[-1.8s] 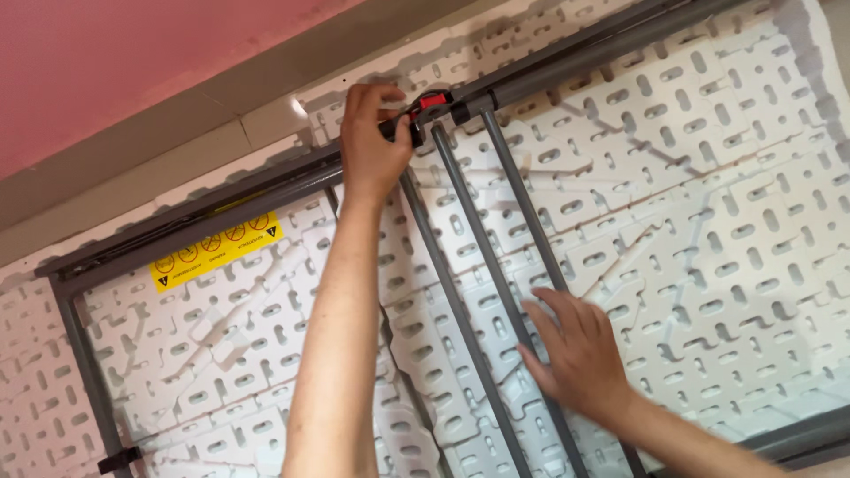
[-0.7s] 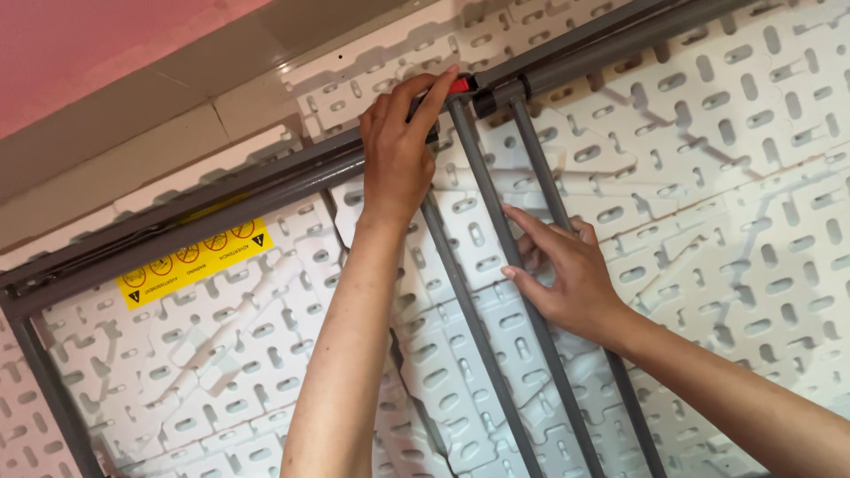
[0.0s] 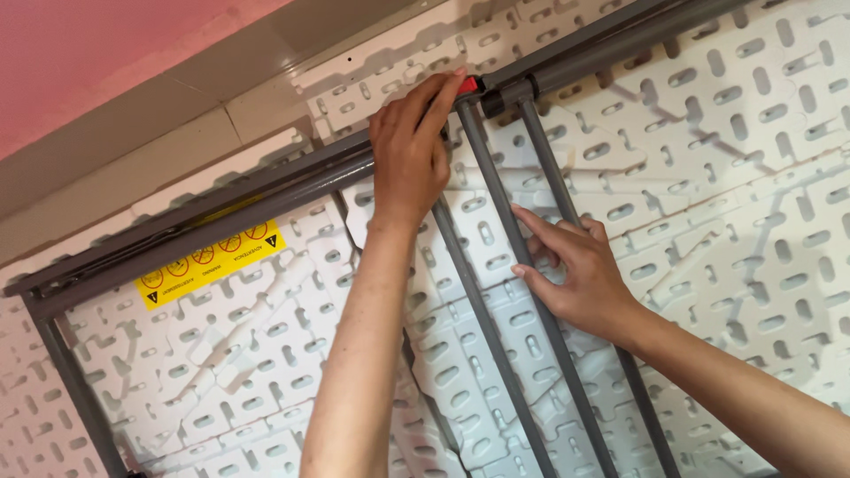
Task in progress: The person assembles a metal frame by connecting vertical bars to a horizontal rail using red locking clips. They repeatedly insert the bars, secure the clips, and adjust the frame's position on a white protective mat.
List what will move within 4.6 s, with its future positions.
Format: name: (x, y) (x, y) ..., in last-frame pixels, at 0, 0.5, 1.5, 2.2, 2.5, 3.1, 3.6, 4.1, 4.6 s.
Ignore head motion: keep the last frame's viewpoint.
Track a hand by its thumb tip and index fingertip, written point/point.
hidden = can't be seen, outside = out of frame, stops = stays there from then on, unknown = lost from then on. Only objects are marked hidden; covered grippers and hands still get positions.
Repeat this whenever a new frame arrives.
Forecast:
left hand: (426, 136)/(458, 77) (449, 119)/(436, 108) (444, 114)/(439, 107) (439, 115)/(442, 107) (449, 104)/(431, 103) (441, 110)/(434, 107) (429, 115)/(437, 104) (448, 112)/(437, 105) (440, 108)/(436, 101)
right hand: (519, 275)/(515, 209) (520, 274)/(516, 208) (513, 276)/(513, 212) (515, 270)/(512, 208) (513, 271)/(512, 207) (514, 267)/(511, 209) (514, 260)/(507, 204) (498, 253)/(500, 195) (507, 244)/(504, 196)

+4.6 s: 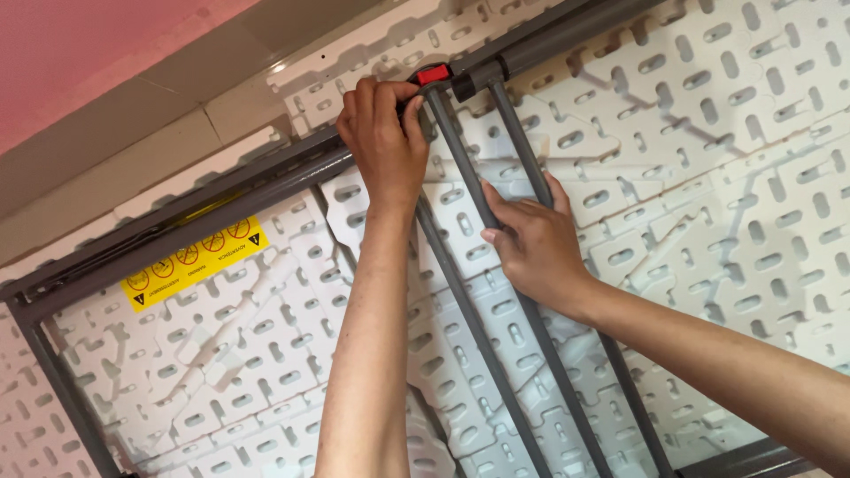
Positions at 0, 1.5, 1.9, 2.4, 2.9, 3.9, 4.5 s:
gray folding metal frame with red clip: (541, 332) (551, 343) (551, 344) (552, 351) (549, 346) (545, 339) (537, 308)
left hand: (417, 99)/(412, 93) (444, 82)/(429, 82) (437, 80)/(432, 83) (431, 87)/(430, 81) (431, 89)/(428, 80) (404, 156)/(380, 97) (345, 433)/(343, 393)
right hand: (487, 232)/(482, 185) (502, 260)/(502, 258) (509, 249)/(494, 254) (505, 239)/(491, 253) (492, 237)/(488, 244) (488, 229)/(478, 220) (499, 254)/(519, 237)

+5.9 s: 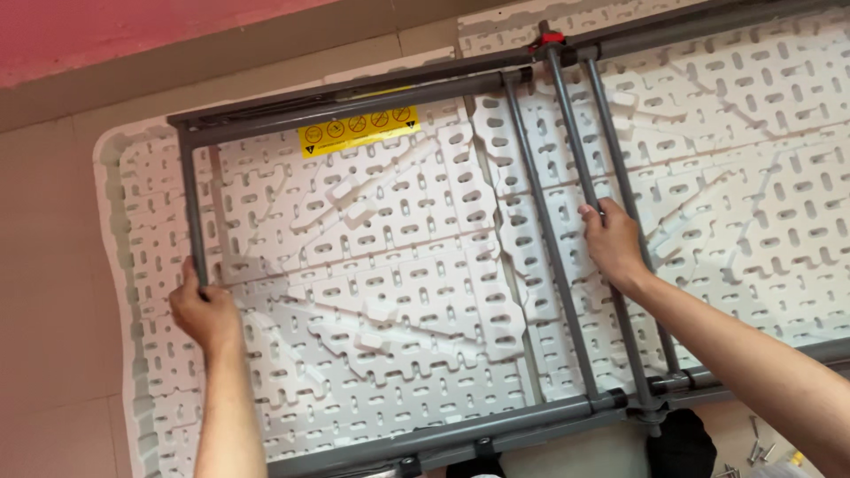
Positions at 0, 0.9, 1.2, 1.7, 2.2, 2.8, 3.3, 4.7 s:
gray folding metal frame with red clip: (600, 232) (508, 255) (505, 252) (501, 236) (509, 257) (504, 250) (503, 241) (502, 218)
white plastic tabletop panel with yellow label: (312, 268) (312, 268) (312, 268) (300, 266) (304, 264) (298, 270) (300, 273) (290, 268)
white plastic tabletop panel without label: (704, 186) (704, 186) (704, 186) (704, 186) (704, 186) (687, 210) (676, 204) (672, 196)
left hand: (208, 291)/(188, 260) (132, 321)/(108, 308) (222, 324)/(186, 298) (495, 470)/(498, 376) (497, 455)/(509, 385) (465, 229)/(465, 218) (468, 222)/(475, 213) (477, 282)/(464, 243)
right hand: (585, 207)/(588, 220) (488, 218)/(493, 229) (487, 225)/(491, 236) (525, 217)/(502, 194) (534, 224)/(507, 204) (523, 221)/(522, 207) (515, 217)/(513, 213) (541, 277)/(541, 255)

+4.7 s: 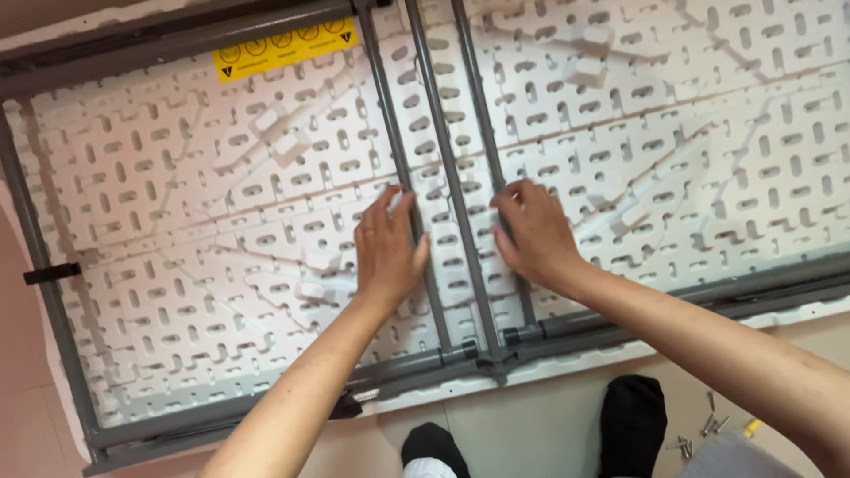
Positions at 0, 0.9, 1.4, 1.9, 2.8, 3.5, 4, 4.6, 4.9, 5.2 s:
gray folding metal frame with red clip: (449, 166) (452, 184) (450, 181) (450, 181) (445, 146) (448, 165) (448, 169) (448, 174) stops
left hand: (427, 237)/(411, 194) (427, 240)/(405, 213) (444, 295)/(442, 262) (396, 100)/(375, 68) outside outside outside outside outside (394, 31)/outside
right hand: (496, 231)/(497, 207) (501, 231)/(512, 196) (499, 235)/(496, 218) (425, 75)/(439, 72) (410, 48)/(429, 47) (402, 38)/(420, 48) (408, 44)/(425, 53) (400, 23)/(419, 44) (397, 26)/(418, 31) (439, 77)/(447, 31)

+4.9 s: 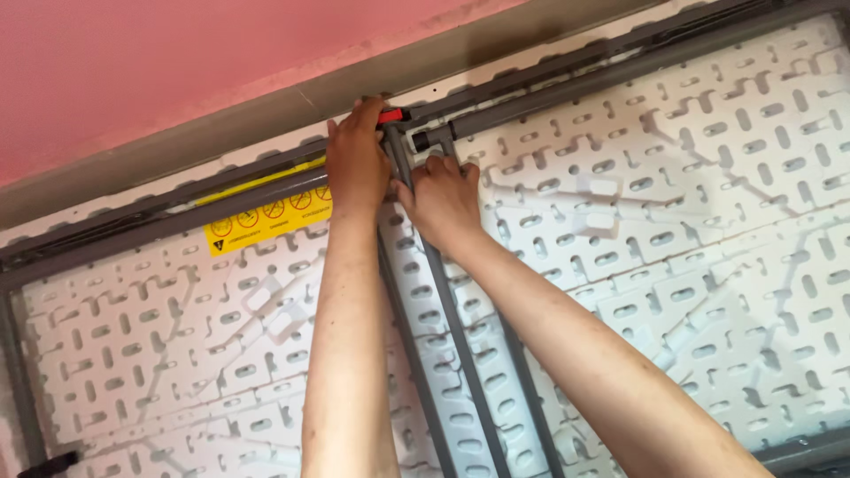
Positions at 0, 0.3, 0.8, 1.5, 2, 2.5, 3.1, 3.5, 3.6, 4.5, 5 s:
gray folding metal frame with red clip: (460, 339) (461, 345) (461, 345) (465, 344) (465, 345) (470, 350) (469, 350) (467, 345) (467, 344) (473, 358) (472, 355)
left hand: (374, 136)/(384, 96) (390, 193)/(376, 136) (479, 405)/(454, 348) outside outside outside outside outside outside outside outside
right hand: (393, 184)/(415, 181) (441, 238)/(446, 193) (475, 358)/(465, 310) outside outside outside outside outside outside outside outside

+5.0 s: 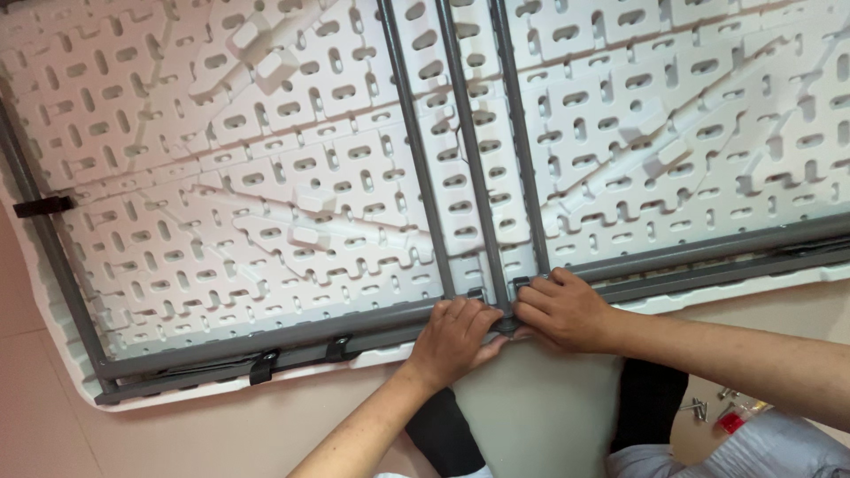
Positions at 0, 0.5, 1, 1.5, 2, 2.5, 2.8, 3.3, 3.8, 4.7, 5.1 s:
gray folding metal frame with red clip: (469, 130) (465, 122) (465, 123) (466, 112) (466, 112) (461, 94) (456, 67) (455, 74) (457, 88) (460, 107) (460, 107)
left hand: (500, 343)/(497, 313) (497, 340)/(496, 312) (469, 358)/(469, 332) (484, 342)/(473, 337) (456, 88)/(446, 65) outside outside outside outside outside (429, 30)/outside
right hand: (520, 334)/(526, 313) (518, 334)/(523, 313) (539, 330)/(535, 310) (514, 312)/(520, 301) outside outside outside outside outside outside (445, 14)/outside

